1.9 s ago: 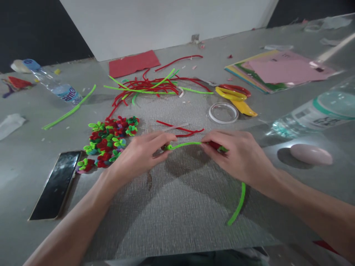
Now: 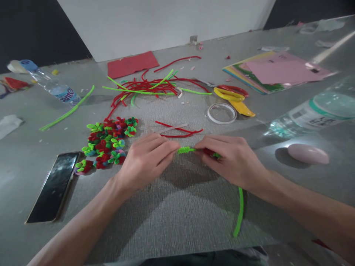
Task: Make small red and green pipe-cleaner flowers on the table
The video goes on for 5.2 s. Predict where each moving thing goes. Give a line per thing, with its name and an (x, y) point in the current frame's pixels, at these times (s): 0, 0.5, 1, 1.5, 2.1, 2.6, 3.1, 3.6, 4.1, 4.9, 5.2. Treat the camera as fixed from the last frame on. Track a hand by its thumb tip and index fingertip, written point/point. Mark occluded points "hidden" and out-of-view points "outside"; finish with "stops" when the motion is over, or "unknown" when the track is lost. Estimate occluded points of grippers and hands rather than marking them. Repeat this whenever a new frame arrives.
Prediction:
long green pipe cleaner with red and green coils: (211, 154) (205, 155) (202, 153) (178, 140) (178, 144) (192, 132) (190, 145) (211, 149) (207, 154) (204, 159) (205, 156)
small green pipe-cleaner coil: (184, 150) (189, 153) (190, 151) (159, 134) (159, 137) (180, 147) hidden hidden hidden hidden hidden
small red pipe-cleaner coil: hidden hidden hidden (141, 155) (141, 155) (141, 155) (146, 147) (165, 148) (169, 153) (177, 157) (182, 154)
left hand: (176, 149)/(179, 151) (179, 154)/(186, 151) (170, 148)/(176, 148) (138, 131)/(142, 129) (141, 129)/(144, 129) (141, 153)/(148, 147) (146, 148)/(147, 148) (166, 149)/(171, 148) (172, 154)/(175, 153) (176, 158)/(181, 157) (179, 157)/(186, 152)
right hand: (201, 150)/(197, 155) (193, 158)/(189, 151) (195, 154)/(191, 151) (200, 157)/(194, 152) (204, 150)/(203, 152) (223, 135)/(221, 132) (192, 157)/(178, 154) (200, 146)/(199, 151) (199, 150)/(201, 157) (196, 155)/(198, 161) (196, 155)/(198, 161)

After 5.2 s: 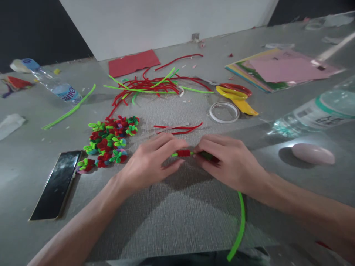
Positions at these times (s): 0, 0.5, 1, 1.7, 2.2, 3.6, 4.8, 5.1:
long green pipe cleaner with red and green coils: (206, 155) (205, 155) (201, 151) (179, 144) (186, 148) (180, 159) (187, 163) (187, 163)
small red pipe-cleaner coil: (184, 153) (187, 153) (190, 149) (154, 138) (178, 147) hidden hidden hidden
left hand: (180, 156)/(188, 151) (178, 152)/(177, 159) (170, 148)/(171, 157) (148, 126)/(147, 131) (174, 141)/(178, 143) (185, 152)/(182, 156) (185, 158)/(188, 159) (187, 159)/(189, 160)
right hand: (198, 154)/(199, 160) (195, 158)/(190, 152) (193, 157)/(190, 148) (206, 150)/(207, 152) (204, 152)/(194, 153) (194, 155)/(195, 157) (194, 151)/(196, 162) (191, 150)/(196, 157)

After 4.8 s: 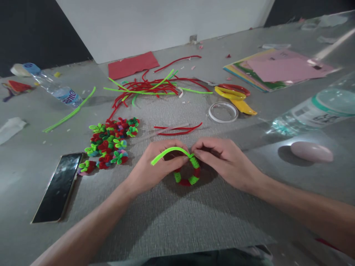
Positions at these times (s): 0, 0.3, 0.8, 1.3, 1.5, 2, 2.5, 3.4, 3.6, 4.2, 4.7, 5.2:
long green pipe cleaner with red and green coils: (187, 163) (188, 163) (186, 159) (185, 159) (185, 161) (185, 167) (185, 172) (189, 176) (189, 154) (183, 151) (179, 148) (176, 148)
left hand: (186, 159)/(188, 159) (188, 159)/(189, 160) (186, 158)/(189, 160) (189, 161)/(183, 158) (193, 163)/(185, 158) (195, 164)/(185, 157) (194, 165)/(185, 157) (194, 165)/(189, 159) (189, 151)/(191, 146) (193, 163)/(193, 151) (191, 158)/(188, 153) (186, 156)/(185, 138)
right hand: (194, 151)/(196, 162) (191, 150)/(196, 157) (194, 155)/(193, 157) (193, 162)/(194, 162) (195, 164)/(194, 163) (195, 164)/(194, 165) (195, 167)/(194, 169) (193, 171)/(195, 173) (195, 153)/(198, 152) (192, 152)/(195, 158) (188, 160)/(195, 166) (194, 156)/(205, 164)

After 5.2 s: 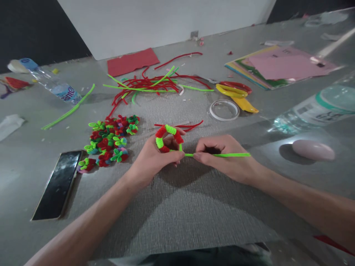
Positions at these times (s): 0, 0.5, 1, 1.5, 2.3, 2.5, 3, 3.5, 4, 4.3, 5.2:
long green pipe cleaner with red and green coils: (176, 146) (174, 147) (174, 142) (177, 142) (182, 157) (182, 158) (185, 157) (186, 157) (191, 151) (192, 153) (189, 155)
left hand: (186, 154)/(186, 136) (178, 151)/(176, 143) (174, 145)/(169, 141) (178, 148)/(171, 147) (186, 150)/(180, 148) (187, 155)/(185, 152) (185, 159)/(192, 154) (187, 161)/(189, 155) (189, 155)/(187, 157) (189, 157)/(193, 153) (189, 160)/(187, 157)
right hand: (195, 154)/(206, 162) (202, 144)/(214, 153) (216, 130)/(230, 139) (226, 121)/(238, 131) (193, 147)/(194, 132) (192, 154)/(192, 147) (196, 156)/(202, 165) (200, 155)/(208, 165) (200, 147)/(211, 159) (200, 145)/(210, 156) (198, 161)/(196, 161)

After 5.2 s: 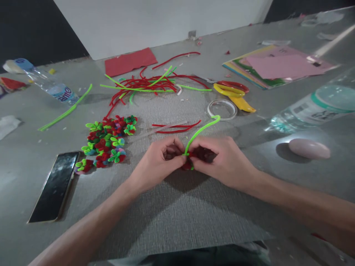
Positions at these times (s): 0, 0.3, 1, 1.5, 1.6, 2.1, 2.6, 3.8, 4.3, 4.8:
long green pipe cleaner with red and green coils: (187, 154) (186, 155) (184, 154) (178, 150) (178, 149) (171, 149) (167, 149) (174, 148) (178, 151) (188, 151)
left hand: (187, 160)/(184, 157) (188, 160)/(185, 158) (190, 159)/(186, 156) (187, 148)/(184, 158) (184, 143)/(182, 149) (173, 136)/(181, 147) (171, 133)/(173, 150) (170, 150)/(177, 153) (176, 156)/(177, 154) (187, 159)/(187, 155)
right hand: (195, 160)/(193, 161) (196, 159)/(193, 162) (193, 157)/(188, 155) (193, 143)/(207, 157) (194, 143)/(207, 158) (193, 146)/(210, 158) (196, 143)/(217, 153) (200, 141)/(220, 153) (196, 143)/(201, 144) (195, 159)/(187, 138)

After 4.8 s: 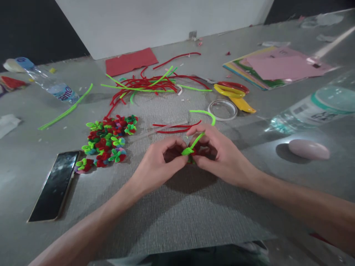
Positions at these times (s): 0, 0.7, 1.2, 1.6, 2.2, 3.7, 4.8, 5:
left hand: (187, 158)/(188, 155) (189, 155)/(187, 154) (183, 156)/(184, 161) (180, 159)/(181, 162) (185, 157)/(187, 159) stops
right hand: (196, 158)/(188, 138) (196, 156)/(199, 155) (196, 160)/(192, 159) stops

